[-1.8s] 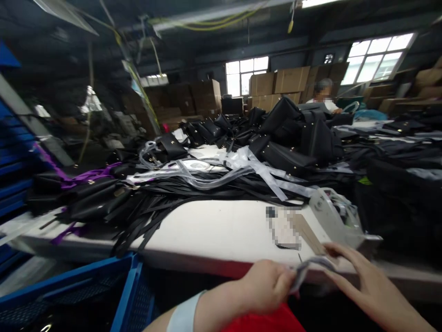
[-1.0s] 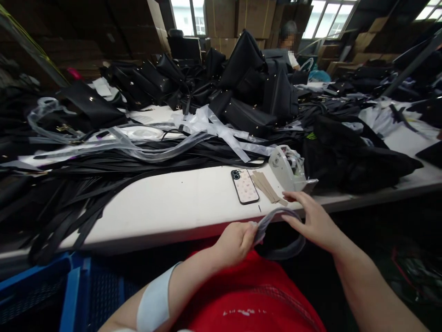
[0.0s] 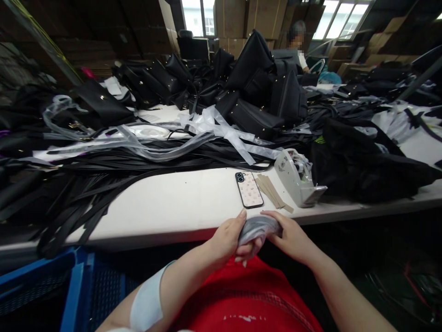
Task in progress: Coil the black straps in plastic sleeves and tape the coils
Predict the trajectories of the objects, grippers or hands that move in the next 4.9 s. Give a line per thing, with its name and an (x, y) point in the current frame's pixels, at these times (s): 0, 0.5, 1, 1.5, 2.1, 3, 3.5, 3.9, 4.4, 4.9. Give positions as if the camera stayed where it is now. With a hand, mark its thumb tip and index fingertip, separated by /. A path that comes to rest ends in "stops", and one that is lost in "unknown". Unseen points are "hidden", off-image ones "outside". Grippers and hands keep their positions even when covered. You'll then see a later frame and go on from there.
black strap in clear plastic sleeve: (257, 227) (251, 217) (250, 231) (264, 221) (266, 272) (263, 274) (264, 277) (265, 282) (265, 285) (266, 285)
tan and white paper strip: hidden hidden hidden hidden hidden (271, 188) (280, 192) (289, 284) (269, 284) (279, 282)
left hand: (245, 209)/(261, 246) (262, 238)/(250, 229) (247, 210)/(253, 245) (257, 209)/(271, 216) (264, 251)/(270, 251) (266, 254)/(267, 262) (269, 256)/(269, 264) (268, 251)/(274, 268) (270, 257)/(277, 266) (270, 257)/(277, 266)
right hand: (264, 232)/(261, 216) (274, 250)/(263, 260) (275, 233)/(273, 247) (272, 220)/(261, 228) (265, 276)/(267, 268) (281, 196)/(279, 195) (291, 203)/(296, 209) (299, 277)/(305, 290) (280, 293)/(292, 306) (284, 294)/(289, 304)

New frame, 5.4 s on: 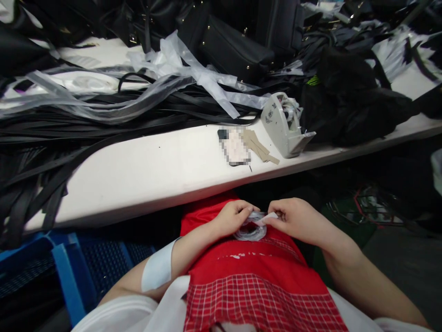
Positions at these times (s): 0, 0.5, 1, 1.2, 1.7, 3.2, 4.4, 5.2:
black strap in clear plastic sleeve: (251, 228) (256, 233) (256, 231) (256, 230) (256, 230) (253, 190) (254, 191) (254, 182)
tan and white paper strip: (267, 219) (264, 211) (260, 211) (259, 209) (262, 212) (254, 182) (254, 184) (257, 182)
piece of clear tape: hidden hidden hidden hidden hidden hidden (308, 143) (260, 186)
left hand: (254, 208)/(260, 214) (264, 217)/(261, 224) (258, 212)/(255, 220) (258, 210)/(255, 219) (264, 220)/(255, 217) (257, 177)/(255, 177) (256, 179)/(254, 181) (255, 182)/(256, 178)
right hand: (264, 219)/(270, 222) (263, 199)/(264, 210) (261, 207)/(257, 212) (264, 207)/(259, 214) (260, 212)/(259, 217) (274, 183)/(263, 167) (309, 141)/(307, 148) (260, 186)/(261, 195)

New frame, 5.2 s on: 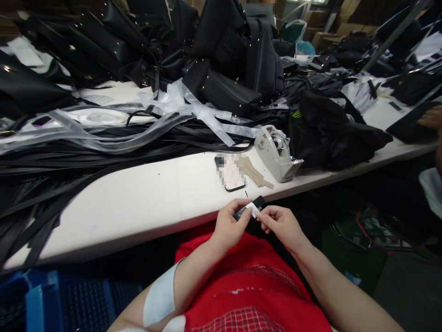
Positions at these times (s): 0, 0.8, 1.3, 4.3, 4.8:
black strap in clear plastic sleeve: (250, 209) (249, 218) (251, 237) hidden hidden
black strap in clear plastic sleeve: (124, 148) (124, 148) (124, 148) (253, 179) (263, 240)
tan and white paper strip: (253, 209) (247, 210) (256, 224) hidden hidden
left hand: (251, 209)/(252, 204) (238, 200)/(245, 200) (249, 207)/(243, 201) unknown
right hand: (255, 213)/(258, 222) (261, 220)/(261, 209) (248, 229)/(246, 219) (252, 179)/(245, 179) unknown

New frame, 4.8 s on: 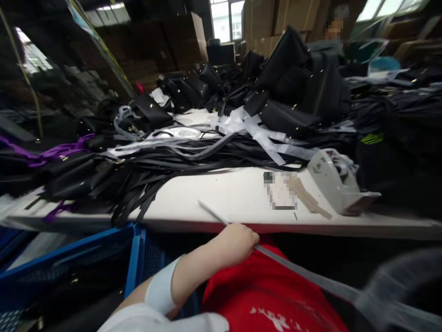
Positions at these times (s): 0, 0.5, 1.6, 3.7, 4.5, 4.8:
black strap in clear plastic sleeve: (311, 277) (353, 313) (288, 259) hidden (301, 238) (276, 223)
left hand: (251, 246)/(250, 250) (290, 280)/(273, 306) (286, 261)/(279, 283) unknown

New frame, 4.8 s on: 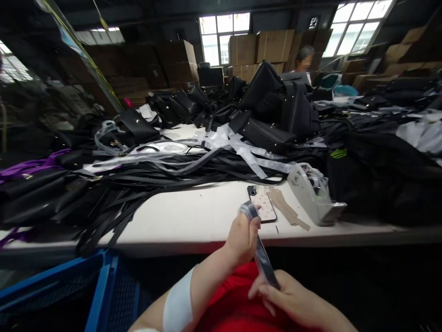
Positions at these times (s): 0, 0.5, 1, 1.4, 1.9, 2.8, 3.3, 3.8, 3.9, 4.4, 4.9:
black strap in clear plastic sleeve: (257, 238) (286, 238) (271, 257) (270, 249) (256, 232) (270, 263) (234, 217) (243, 214) (254, 228) (271, 267) (257, 243)
left hand: (258, 218)/(262, 215) (280, 249)/(278, 268) (273, 237)/(277, 274) (268, 227)/(280, 263) (259, 232)/(266, 226) (266, 238)/(273, 278) (218, 198)/(233, 214) (258, 225)/(252, 224) (270, 246)/(257, 242) (272, 260)/(247, 280) (256, 220)/(260, 253)
right hand: (257, 283)/(250, 299) (293, 242)/(288, 227) (274, 268)/(268, 257) (281, 261)/(271, 240) (271, 288)/(261, 301) (270, 264)/(272, 263) (266, 249)/(260, 242) (273, 250)/(265, 262) (285, 240)/(282, 255) (294, 281)/(287, 283) (278, 248)/(274, 262)

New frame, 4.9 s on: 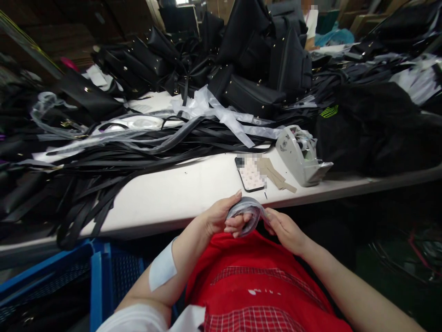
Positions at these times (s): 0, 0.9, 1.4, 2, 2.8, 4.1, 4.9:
black strap in clear plastic sleeve: (246, 212) (262, 224) (267, 254) (268, 252) (266, 259) (272, 265) (269, 261)
tan and white paper strip: hidden hidden hidden (268, 164) (286, 256) (281, 252) (275, 250)
left hand: (243, 191)/(248, 222) (256, 205)/(261, 203) (270, 233)/(274, 240) (267, 239)/(269, 245) (271, 233)/(277, 247) (279, 258)/(278, 265) (274, 256)/(267, 243)
right hand: (266, 214)/(263, 226) (263, 231)/(260, 225) (269, 254)/(266, 249) (277, 169)/(276, 173) (296, 254)/(300, 261) (273, 241)/(276, 250) (274, 238)/(271, 241)

